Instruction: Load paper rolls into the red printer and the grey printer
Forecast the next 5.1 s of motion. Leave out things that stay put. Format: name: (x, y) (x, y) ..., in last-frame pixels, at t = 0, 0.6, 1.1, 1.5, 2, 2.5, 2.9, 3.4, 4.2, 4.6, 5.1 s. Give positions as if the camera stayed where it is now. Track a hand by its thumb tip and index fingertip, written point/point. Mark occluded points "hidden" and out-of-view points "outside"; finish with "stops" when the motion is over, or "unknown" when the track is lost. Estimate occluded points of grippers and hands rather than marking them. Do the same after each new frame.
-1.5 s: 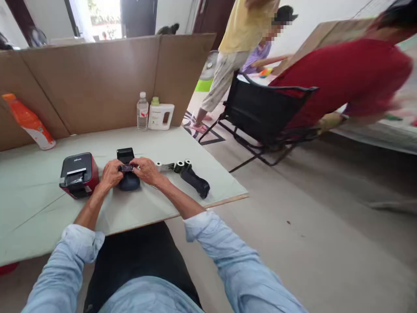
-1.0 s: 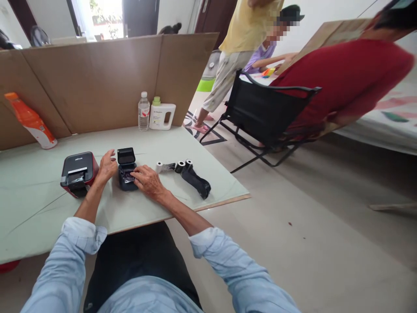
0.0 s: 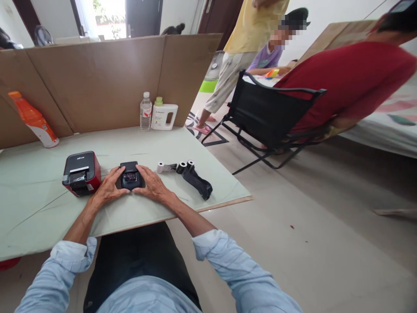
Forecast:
small grey printer: (130, 177) (130, 176) (142, 153) (151, 153) (149, 156) stops
red printer with black lid: (82, 174) (82, 174) (82, 174) (82, 174) (82, 174) (82, 174) (82, 174) (82, 177) (121, 178) stops
white paper roll with printed tail: (162, 167) (162, 167) (162, 167) (162, 167) (162, 166) (165, 170) (158, 174) (161, 179) stops
left hand: (128, 191)/(124, 167) (126, 192)/(125, 165) (143, 167)/(139, 146) (148, 165)/(148, 146) (155, 171)/(158, 166) (158, 175)/(162, 174) (149, 182)/(156, 170) (65, 180)/(70, 179) (109, 192)/(106, 176) (111, 192)/(109, 180) (111, 191)/(109, 180)
right hand: (133, 190)/(134, 165) (132, 190)/(136, 167) (145, 164)/(142, 146) (154, 159)/(152, 149) (162, 161)/(161, 157) (161, 178)/(161, 170) (156, 174)/(157, 161) (89, 195)/(90, 171) unknown

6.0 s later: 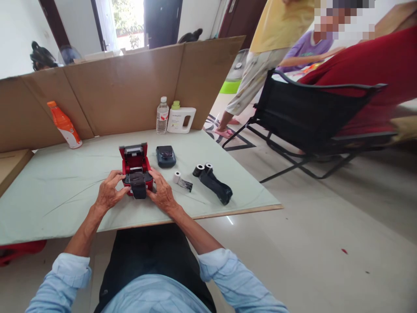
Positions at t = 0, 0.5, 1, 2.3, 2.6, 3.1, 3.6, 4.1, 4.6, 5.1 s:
paper roll with long black tail: (137, 181) (137, 181) (133, 158) (111, 145) (123, 156) (145, 195) (213, 162) (217, 168) (210, 159) (210, 168)
black paper roll with white end: (198, 170) (198, 170) (198, 170) (198, 170) (198, 170) (198, 170) (198, 170) (198, 170) (198, 170) (200, 160)
left hand: (128, 187)/(127, 179) (121, 171)/(128, 160) (122, 169)/(128, 159) (110, 155)/(109, 155) (114, 164)/(117, 162) (135, 194)/(142, 194) (201, 157)/(207, 159) (210, 159)/(215, 164) (198, 157)/(208, 151) (195, 162)/(204, 159)
right hand: (144, 187)/(146, 171) (142, 184)/(140, 169) (135, 159)/(133, 162) (115, 132)/(121, 137) (137, 150)/(137, 153) (177, 204)/(173, 208) (254, 190)/(246, 191) (242, 194)/(232, 192) (236, 200)/(234, 189) (244, 207)/(235, 207)

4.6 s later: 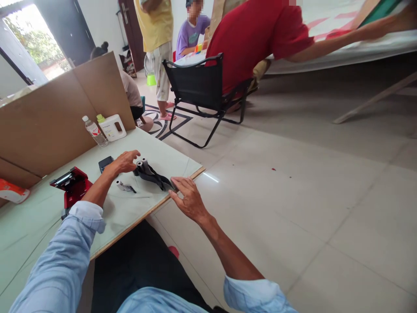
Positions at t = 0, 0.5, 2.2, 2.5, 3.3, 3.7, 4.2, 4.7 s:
red printer with black lid: (76, 191) (76, 191) (76, 191) (76, 191) (77, 214) (78, 212) (80, 210) (83, 208)
paper roll with long black tail: (143, 163) (148, 170) stops
black paper roll with white end: (136, 169) (135, 168) (85, 197) (84, 200) (82, 209) hidden hidden hidden
left hand: (133, 166)/(140, 156) (131, 172)/(138, 165) (83, 206)/(87, 202) unknown
right hand: (170, 190)/(167, 180) (168, 198)/(165, 199) (89, 195)/(84, 201) (88, 198)/(83, 202) (92, 211)/(85, 214) (93, 213)/(85, 214) (93, 216)/(84, 206) (97, 216)/(90, 197)

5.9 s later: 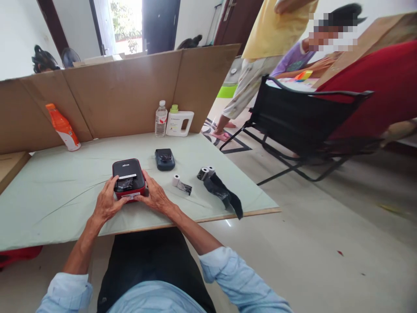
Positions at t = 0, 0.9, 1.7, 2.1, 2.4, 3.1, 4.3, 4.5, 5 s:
small grey printer: (165, 159) (165, 159) (165, 159) (164, 157) (164, 156) (143, 175) stops
red printer with black lid: (129, 179) (122, 181) (95, 176) stops
left hand: (126, 196)/(118, 176) (122, 195)/(110, 173) (94, 190)/(82, 173) (151, 171)/(149, 158) (163, 166)/(160, 154) (138, 186)/(135, 172) (138, 186)/(139, 180) (137, 186)/(139, 180) (137, 185)/(136, 175)
right hand: (133, 197)/(141, 169) (126, 199)/(132, 173) (119, 195)/(117, 179) (166, 156)/(169, 153) unknown

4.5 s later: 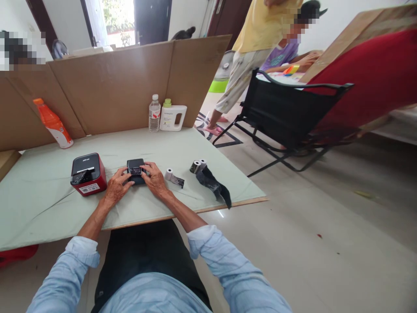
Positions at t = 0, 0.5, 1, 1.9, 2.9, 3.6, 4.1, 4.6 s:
left hand: (132, 182)/(133, 176) (131, 182)/(130, 171) (126, 173)/(132, 169) (128, 168)/(126, 168) (129, 170)/(127, 167) (129, 168)/(128, 163) (130, 165)/(128, 162) (130, 159)/(132, 155)
right hand: (142, 172)/(138, 167) (141, 174)/(138, 166) (138, 176)/(140, 162) (133, 182)/(141, 161) stops

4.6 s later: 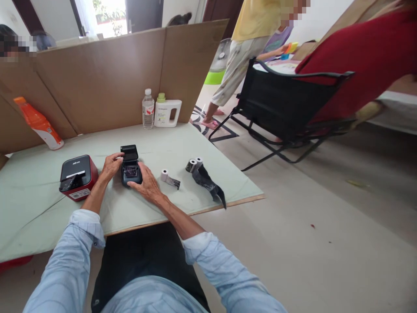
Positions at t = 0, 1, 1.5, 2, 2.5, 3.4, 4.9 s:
paper roll with short black tail: (130, 170) (129, 163) (127, 161) (120, 160) (126, 157) (179, 168) (175, 167)
white paper roll with printed tail: (165, 177) (165, 177) (165, 177) (165, 177) (165, 177) (165, 177) (151, 182)
left hand: (123, 160)/(125, 156) (128, 158)/(129, 155) (129, 165)/(128, 161) (123, 160)/(122, 160) (126, 159)/(124, 159) (170, 164)/(177, 165) (144, 181)/(150, 180)
right hand: (128, 183)/(136, 161) (133, 165)/(131, 154) (129, 158)/(125, 159) (126, 159)/(120, 159) (126, 149)/(124, 154) (187, 179)/(181, 181) (161, 190)/(153, 188)

